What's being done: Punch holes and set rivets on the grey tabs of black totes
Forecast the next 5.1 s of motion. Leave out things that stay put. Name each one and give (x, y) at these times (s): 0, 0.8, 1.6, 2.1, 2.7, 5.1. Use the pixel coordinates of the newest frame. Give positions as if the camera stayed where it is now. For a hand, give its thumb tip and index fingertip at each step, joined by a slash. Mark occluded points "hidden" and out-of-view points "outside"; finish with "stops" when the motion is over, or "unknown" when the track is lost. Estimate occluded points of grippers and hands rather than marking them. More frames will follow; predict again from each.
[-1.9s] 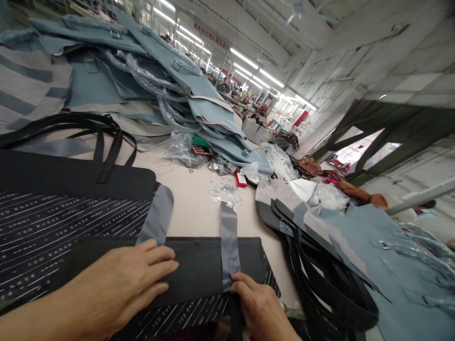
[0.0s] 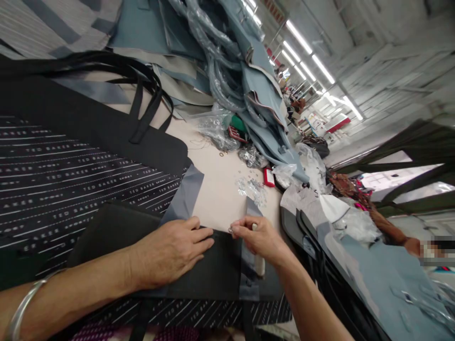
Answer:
black striped tote panel with grey tabs: (181, 289) (181, 289) (181, 289) (181, 289) (181, 289) (188, 275)
white-handled setting tool: (259, 254) (250, 261) (255, 236) (246, 235) (248, 234) outside
small silver washer: (231, 230) (220, 238) stops
left hand: (204, 254)/(213, 247) (204, 253)/(217, 242) (204, 251)/(215, 245) (206, 249)/(217, 244) (201, 253)/(213, 248) (199, 243)/(203, 249)
right hand: (233, 226)/(233, 232) (222, 237)/(222, 237) (287, 211)/(280, 212) (278, 215)/(271, 217) (268, 219)/(256, 225) (239, 289)/(247, 259)

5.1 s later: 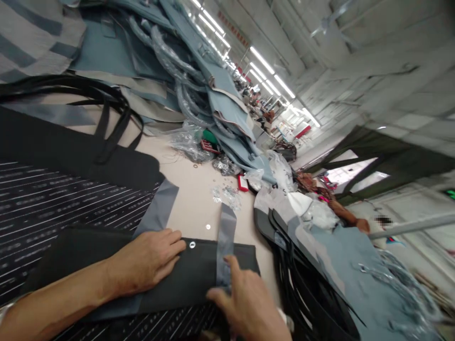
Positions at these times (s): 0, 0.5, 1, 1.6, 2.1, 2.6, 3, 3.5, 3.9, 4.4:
black striped tote panel with grey tabs: (167, 294) (213, 242) (301, 242) stops
white-handled setting tool: (281, 317) (330, 304) (356, 303) (195, 301) (206, 277) (197, 275) (193, 276) (185, 269) (191, 259) (205, 259)
small silver washer: (192, 244) (264, 237) hidden hidden hidden hidden hidden hidden hidden hidden
small black metal fasteners: hidden hidden (161, 277) (169, 281) (174, 259) (171, 260) (167, 263) (168, 254) (167, 251) (170, 256)
right hand: (214, 290)/(222, 261) (314, 285)/(300, 259) (313, 282)/(308, 274) (165, 294)/(149, 279) (183, 268)/(177, 263) (180, 269)/(167, 260) (176, 272)/(163, 264) (177, 262)/(167, 256) (178, 253)/(166, 249) (182, 260)/(170, 260)

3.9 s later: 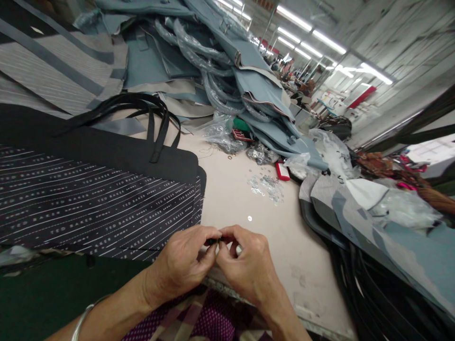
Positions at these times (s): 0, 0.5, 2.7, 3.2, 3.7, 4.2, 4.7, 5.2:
black striped tote panel with grey tabs: (92, 185) (92, 185) (97, 194) (100, 190) (213, 256) (203, 285) (192, 311) (192, 305)
white-handled setting tool: (239, 251) (252, 252) hidden hidden (304, 279) (280, 294) (263, 282) (264, 275)
left hand: (213, 240)/(222, 237) (219, 250)/(221, 243) (133, 149)/(135, 141) (139, 156)/(126, 148) (250, 217)/(240, 212) (227, 240)/(221, 228) (234, 264)/(234, 259) (235, 252)/(235, 253)
right hand: (226, 244)/(214, 238) (230, 251)/(219, 249) unknown

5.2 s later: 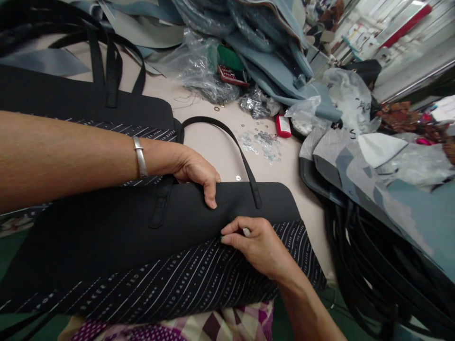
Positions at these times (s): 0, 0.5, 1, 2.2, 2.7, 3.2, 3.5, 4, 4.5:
black striped tote panel with grey tabs: (171, 260) (173, 257) (176, 247) (179, 243) (228, 235) (207, 228) (205, 220) (196, 222) (196, 222)
white-handled setting tool: (247, 233) (242, 238) (246, 234) (237, 227) (256, 217) (273, 208) (284, 203) (272, 201) (261, 199)
small silver washer: (238, 178) (238, 178) (238, 178) (238, 178) (238, 178) (238, 178) (238, 178) (238, 179) (226, 186)
right hand: (223, 238)/(220, 239) (222, 236)/(218, 241) (229, 233)/(228, 239) (221, 226)/(224, 227) (294, 207)/(285, 204) (278, 249)/(255, 231) (270, 198)/(261, 195) (241, 178)/(236, 179) (232, 190)/(232, 191)

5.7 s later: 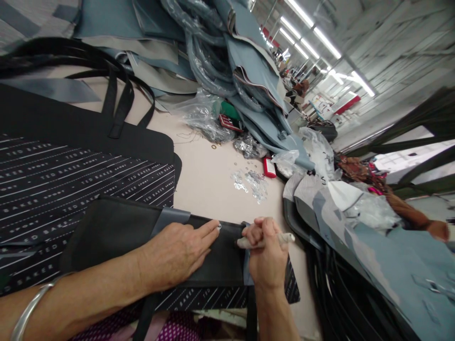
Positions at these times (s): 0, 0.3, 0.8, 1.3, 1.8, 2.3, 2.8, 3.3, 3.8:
black striped tote panel with grey tabs: (181, 275) (181, 275) (181, 275) (181, 275) (181, 275) (181, 275) (183, 271) (288, 303) (379, 258)
white-handled setting tool: (264, 241) (251, 222) (244, 219) (238, 228) (211, 207) (256, 215) (253, 315) outside (445, 315)
small silver washer: (219, 226) (219, 226) (219, 226) (219, 226) (219, 226) (219, 226) (219, 226) (318, 248) hidden
left hand: (203, 247)/(219, 233) (204, 247)/(218, 236) (203, 249)/(219, 235) (202, 247)/(215, 237) (205, 248)/(208, 242) stops
right hand: (271, 214)/(263, 222) (273, 195)/(265, 207) (264, 196)/(256, 206) (218, 212)/(212, 226) (190, 195)/(192, 213) (234, 190)/(228, 208) (249, 324)/(256, 270) outside/(417, 296) (453, 319)/(432, 309)

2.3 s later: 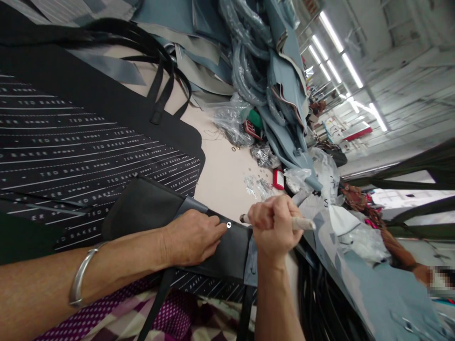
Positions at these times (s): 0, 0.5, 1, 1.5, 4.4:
black striped tote panel with grey tabs: (196, 260) (197, 258) (298, 301) (366, 285) (346, 263)
black striped tote panel with grey tabs: (92, 137) (92, 137) (92, 137) (92, 137) (137, 227)
white-handled setting tool: (276, 222) (245, 312) outside outside (285, 303)
small silver washer: (229, 224) (229, 224) (328, 261) hidden hidden
right hand: (259, 196)/(249, 210) (240, 319)/(253, 272) outside/(403, 319) outside/(407, 340) (253, 291)/(248, 285)

